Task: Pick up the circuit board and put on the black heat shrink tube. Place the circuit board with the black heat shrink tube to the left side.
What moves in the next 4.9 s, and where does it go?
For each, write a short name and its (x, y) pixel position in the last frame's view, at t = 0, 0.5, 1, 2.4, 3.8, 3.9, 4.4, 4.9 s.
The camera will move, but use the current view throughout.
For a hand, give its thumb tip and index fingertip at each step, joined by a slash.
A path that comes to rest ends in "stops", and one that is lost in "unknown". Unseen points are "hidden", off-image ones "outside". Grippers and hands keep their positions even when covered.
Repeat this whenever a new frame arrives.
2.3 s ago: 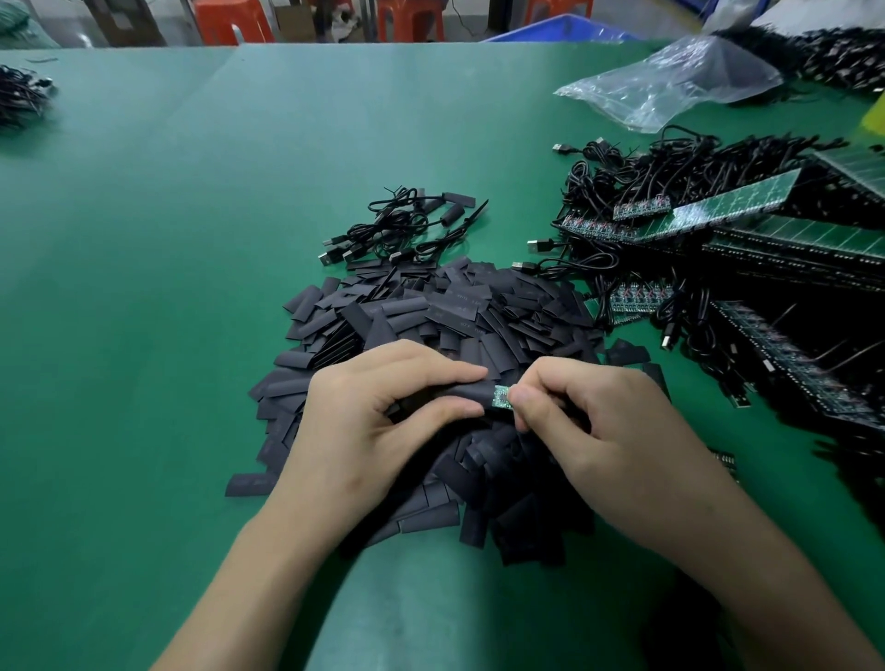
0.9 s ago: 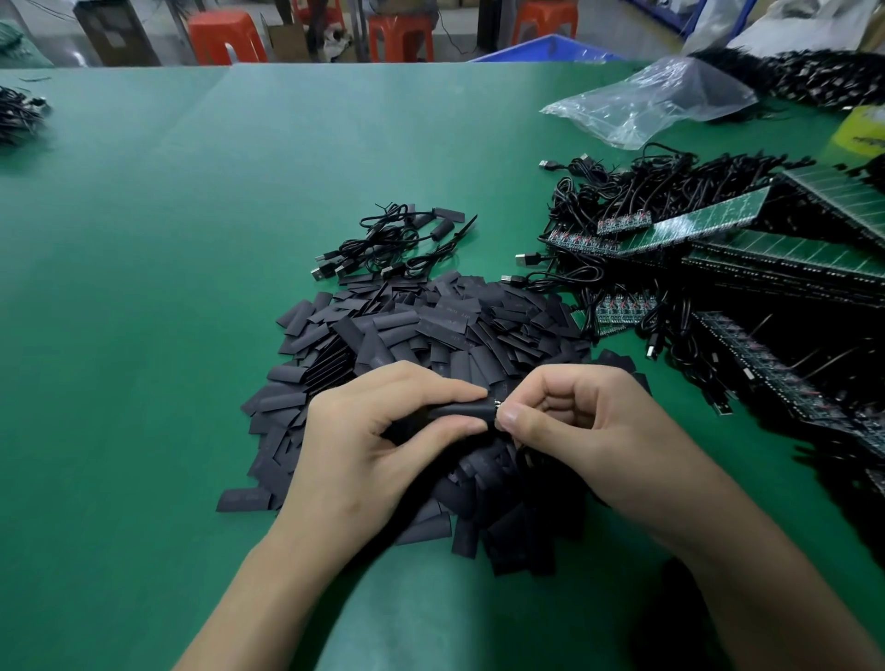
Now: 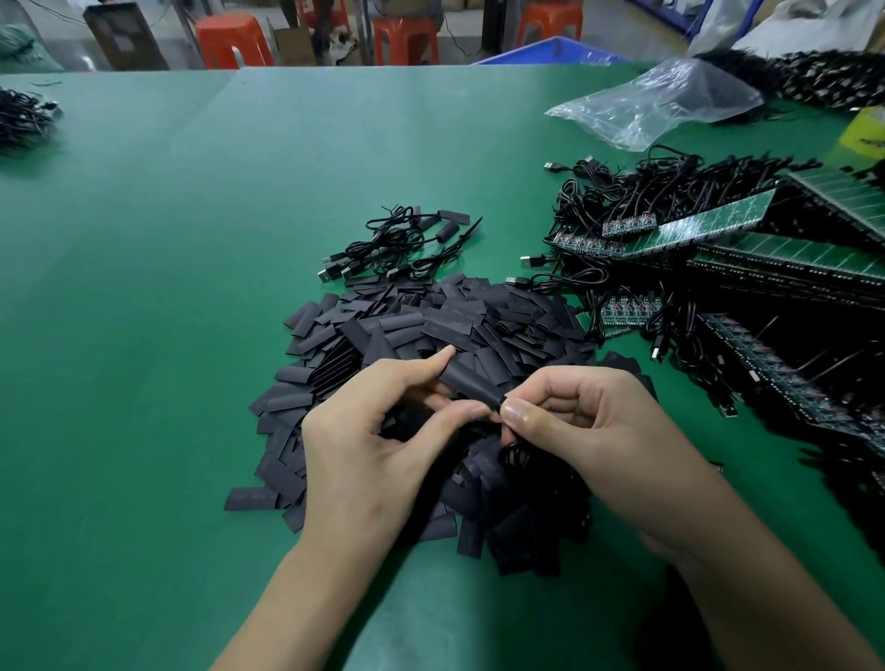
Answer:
small circuit board with USB cable: (495, 401) (494, 392) (453, 337) hidden hidden hidden hidden hidden
black heat shrink tube: (472, 383) (473, 374) (438, 321) hidden hidden hidden hidden hidden
small circuit board with USB cable: hidden hidden hidden (671, 470) (603, 456) (596, 441) (512, 360) (468, 363)
black heat shrink tube: (250, 498) (250, 498) (250, 498) (250, 498) (250, 498) (250, 498) (230, 455) (209, 412)
small circuit board with USB cable: hidden hidden hidden (699, 465) (697, 505) hidden hidden hidden
small circuit board with USB cable: hidden hidden hidden (721, 467) (716, 513) hidden hidden hidden
left hand: (479, 398)/(452, 347) (466, 376)/(456, 355) (373, 330)/(381, 311) (540, 411)/(555, 405) (626, 478)/(609, 453) (614, 468)/(594, 441) (181, 416)/(178, 375) (208, 408)/(206, 413)
right hand: (494, 407)/(497, 434) (495, 402)/(490, 416) (464, 355)/(469, 402) (667, 480)/(701, 461) (672, 440)/(659, 427) (625, 457)/(579, 479) (521, 384)/(503, 430) (478, 381)/(464, 428)

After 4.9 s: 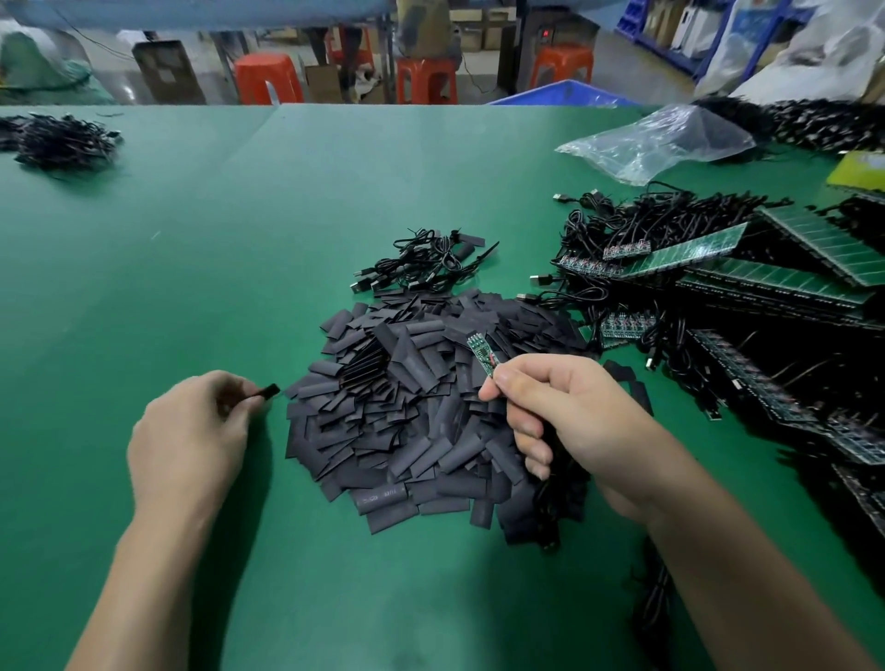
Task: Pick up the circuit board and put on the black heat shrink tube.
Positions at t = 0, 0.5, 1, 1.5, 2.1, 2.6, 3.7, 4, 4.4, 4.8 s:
small circuit board with USB cable: (484, 354) (508, 330) (511, 358) (501, 392) (497, 412) (496, 421) (492, 407) (488, 388) stops
black heat shrink tube: (265, 393) (492, 356) (459, 357) (465, 374) (462, 397) (466, 401) (471, 390) (457, 367) (461, 353) (467, 358)
left hand: (256, 395)/(255, 399) (485, 375)/(488, 357) (464, 377)/(462, 352) (468, 393)/(466, 370) (471, 419)/(471, 395) (474, 422)/(478, 398) (481, 411)/(483, 390) (468, 392)/(461, 351) (469, 382)/(447, 338) (476, 384)/(453, 343)
right hand: (492, 370)/(480, 405) (493, 353)/(504, 382) (519, 361)/(554, 414) (510, 392)/(553, 427) (503, 407)/(550, 445) (498, 417)/(546, 451) (499, 409)/(483, 447) (503, 397)/(491, 425) (499, 393)/(486, 422) (498, 397)/(484, 425)

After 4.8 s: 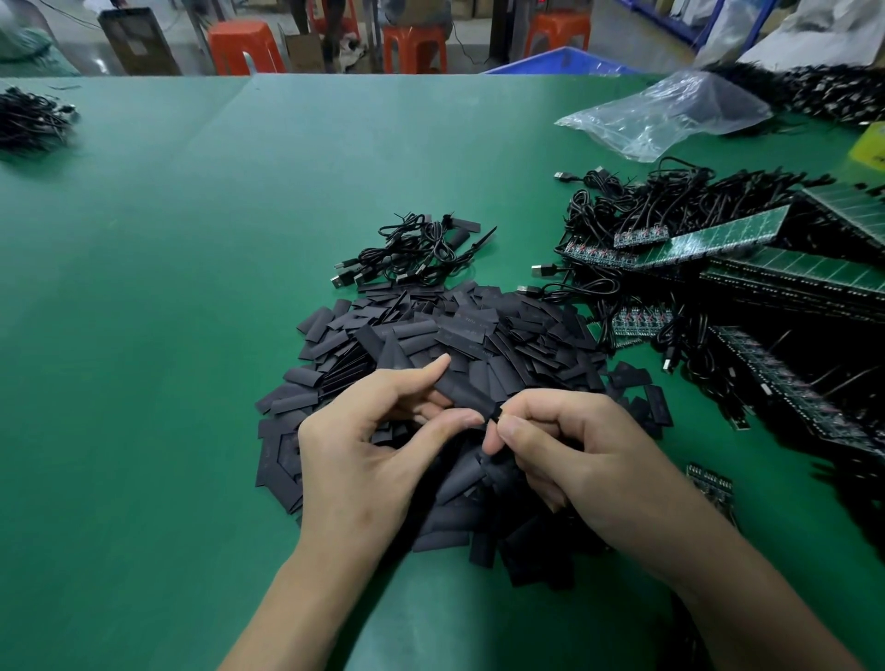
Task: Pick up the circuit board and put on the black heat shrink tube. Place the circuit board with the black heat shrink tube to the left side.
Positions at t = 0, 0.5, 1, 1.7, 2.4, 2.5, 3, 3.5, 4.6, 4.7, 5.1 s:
small circuit board with USB cable: (491, 411) (480, 418) (465, 232) hidden hidden hidden hidden hidden hidden hidden hidden
black heat shrink tube: (466, 394) (466, 398) (448, 224) hidden hidden hidden hidden hidden hidden hidden hidden
small circuit board with USB cable: (696, 480) (696, 480) (696, 480) (696, 480) (680, 507) (651, 509) (603, 509) (572, 498) (585, 307) (581, 305) (530, 357)
small circuit board with USB cable: (711, 486) (711, 486) (711, 486) (711, 486) (706, 503) (677, 504) (626, 508) (704, 486) hidden hidden hidden
small circuit board with USB cable: (725, 493) (725, 493) (725, 493) (725, 493) (733, 502) (700, 502) (649, 501) (724, 488) hidden hidden hidden
left hand: (476, 407)/(448, 356) (445, 379)/(454, 361) (370, 348)/(384, 332) (398, 368)/(429, 346) (637, 506)/(656, 494) (643, 516)/(652, 511) (630, 527)/(610, 515) (591, 504)/(579, 491) (485, 362)/(476, 361) (490, 360)/(486, 355) (498, 412)/(503, 391)
right hand: (503, 421)/(486, 453) (488, 431)/(468, 464) (506, 279)/(493, 293) (612, 409)/(614, 389) (692, 519)/(699, 479) (673, 520)/(669, 482) (620, 502)/(604, 502) (678, 470)/(693, 477) (601, 310)/(578, 352) (577, 314)/(553, 354) (503, 384)/(505, 406)

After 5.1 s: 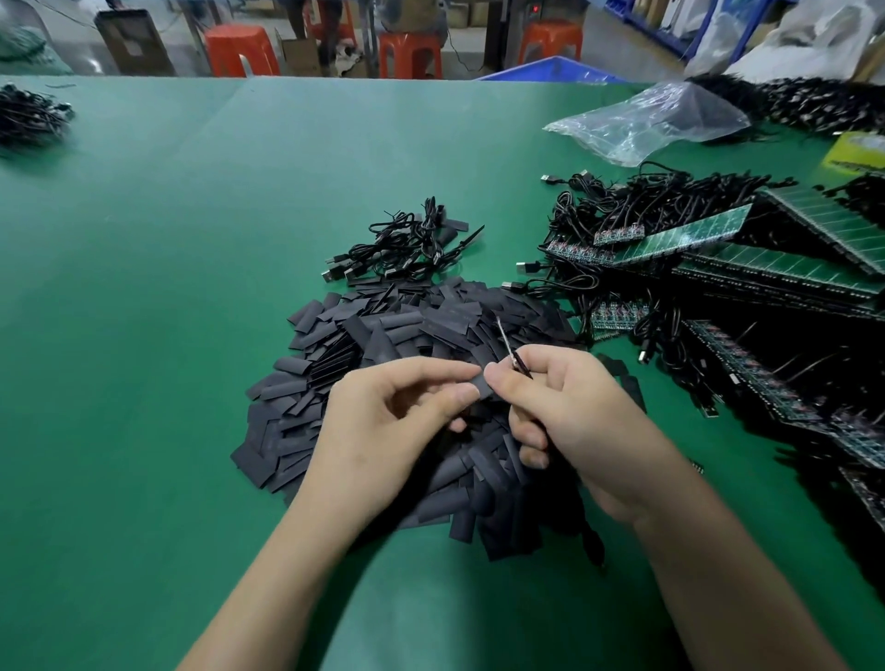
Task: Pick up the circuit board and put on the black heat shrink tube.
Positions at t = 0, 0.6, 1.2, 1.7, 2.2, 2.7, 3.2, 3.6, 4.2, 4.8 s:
small circuit board with USB cable: (507, 343) (498, 362) (483, 410) (481, 420) (480, 426) (481, 427) (488, 413) (487, 412) (483, 403) (489, 390)
black heat shrink tube: (477, 386) (447, 378) (450, 403) (450, 410) (450, 417) (459, 422) (459, 413) (460, 413) (449, 405) (461, 380)
left hand: (476, 394)/(481, 374) (443, 384)/(443, 359) (449, 410)/(451, 383) (447, 416)/(452, 390) (448, 424)/(456, 396) (459, 427)/(466, 401) (462, 418)/(468, 392) (462, 418)/(465, 395) (460, 411)/(460, 385) (458, 388)/(434, 344)
right hand: (481, 369)/(484, 390) (516, 367)/(528, 414) (491, 410)/(525, 449) (492, 423)/(520, 455) (487, 426)/(513, 451) (486, 421)/(496, 442) (497, 410)/(493, 420) (493, 414)/(489, 423) (491, 408)/(490, 420) (496, 396)/(498, 424)

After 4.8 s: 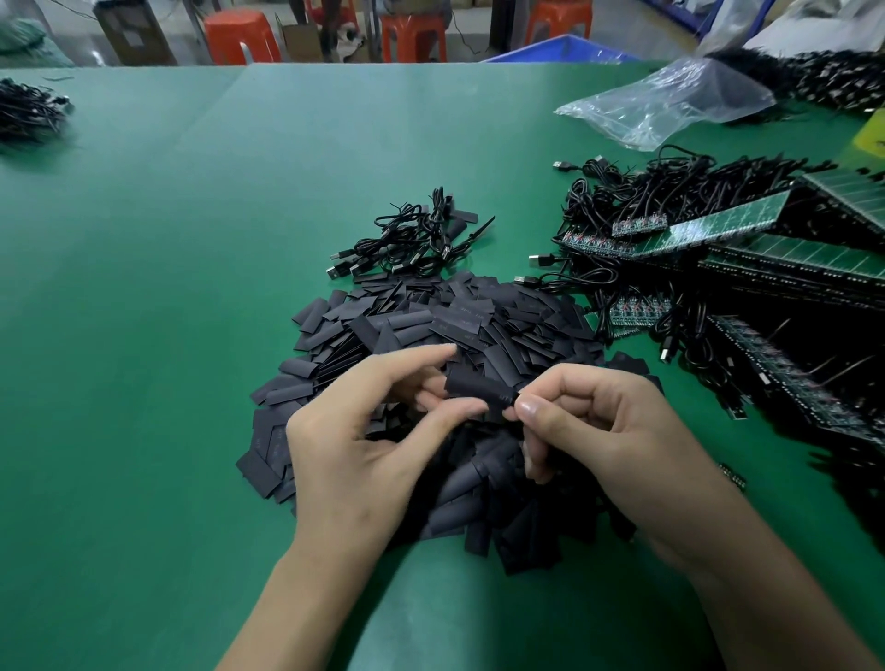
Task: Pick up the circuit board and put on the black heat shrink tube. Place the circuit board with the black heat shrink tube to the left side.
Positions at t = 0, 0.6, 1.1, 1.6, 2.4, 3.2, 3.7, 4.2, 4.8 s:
small circuit board with USB cable: (507, 397) (502, 404) (464, 384) (433, 156) hidden hidden hidden hidden hidden
black heat shrink tube: (478, 387) (483, 385) (448, 366) (423, 148) hidden hidden hidden hidden hidden
small circuit board with USB cable: hidden (709, 485) (709, 485) (709, 485) (709, 485) (567, 500) (549, 484) (547, 488) (521, 442)
small circuit board with USB cable: hidden (721, 488) (721, 488) (721, 488) hidden (597, 525) (573, 496) (572, 499) (708, 462)
left hand: (475, 396)/(449, 350) (478, 400)/(462, 356) (426, 370)/(424, 336) (414, 357)/(426, 328) (477, 390)/(495, 381) (563, 466)/(570, 488) (554, 470)/(562, 473) (552, 468)/(562, 469) (528, 425)/(527, 410)
right hand: (516, 404)/(520, 437) (508, 407)/(520, 442) (488, 434)/(476, 430) (434, 169)/(450, 179) (660, 497)/(695, 453) (564, 495)/(579, 482) (556, 463)/(556, 498) (557, 472)/(550, 505) (688, 457)/(722, 495)

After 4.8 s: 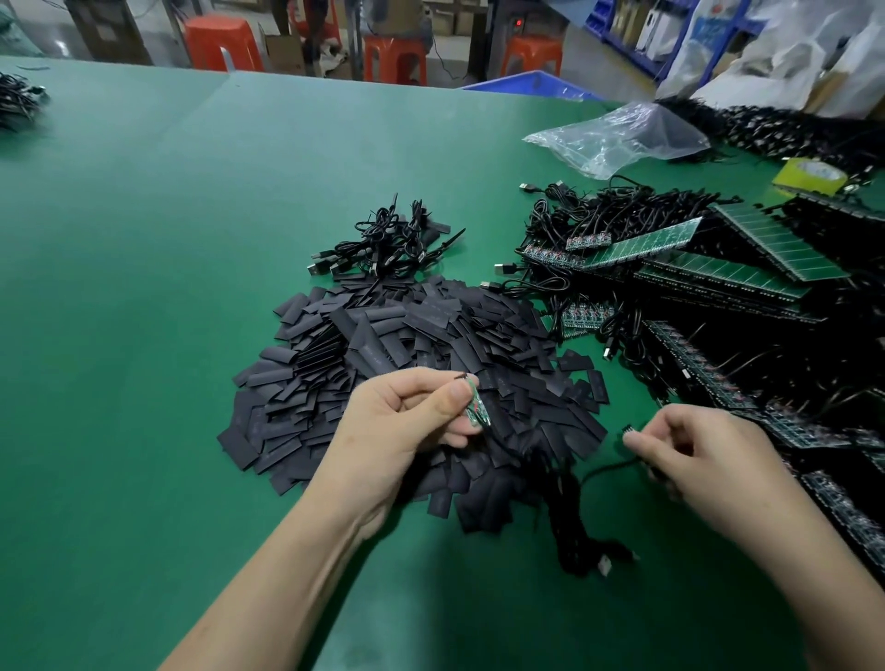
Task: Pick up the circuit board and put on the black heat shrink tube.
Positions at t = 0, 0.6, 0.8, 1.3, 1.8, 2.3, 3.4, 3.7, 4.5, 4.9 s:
small circuit board with USB cable: (476, 405) (498, 411) (499, 407) (506, 418) (494, 428) (495, 396) (492, 339) (489, 346) (467, 371) (457, 393)
small circuit board with USB cable: (632, 436) (535, 393) (525, 388) (702, 313) (622, 439) (602, 431) stops
black heat shrink tube: hidden hidden hidden hidden hidden hidden (459, 366) (458, 380) (434, 367) (426, 381)
left hand: (482, 390)/(482, 383) (496, 403)/(496, 402) (498, 400)/(502, 402) (501, 400)/(507, 403) (494, 422)/(496, 415) (461, 372)/(460, 373) (437, 372)/(456, 354) (468, 392)/(460, 360) (436, 375)/(437, 354) (427, 383)/(427, 364)
right hand: (619, 434)/(644, 464) (537, 386)/(538, 410) (528, 379)/(523, 407) (745, 295)/(699, 336) (610, 420)/(637, 451) (490, 413)/(480, 449) (481, 350)/(484, 383) (479, 357)/(484, 397) (478, 371)/(487, 412) (471, 390)/(491, 427)

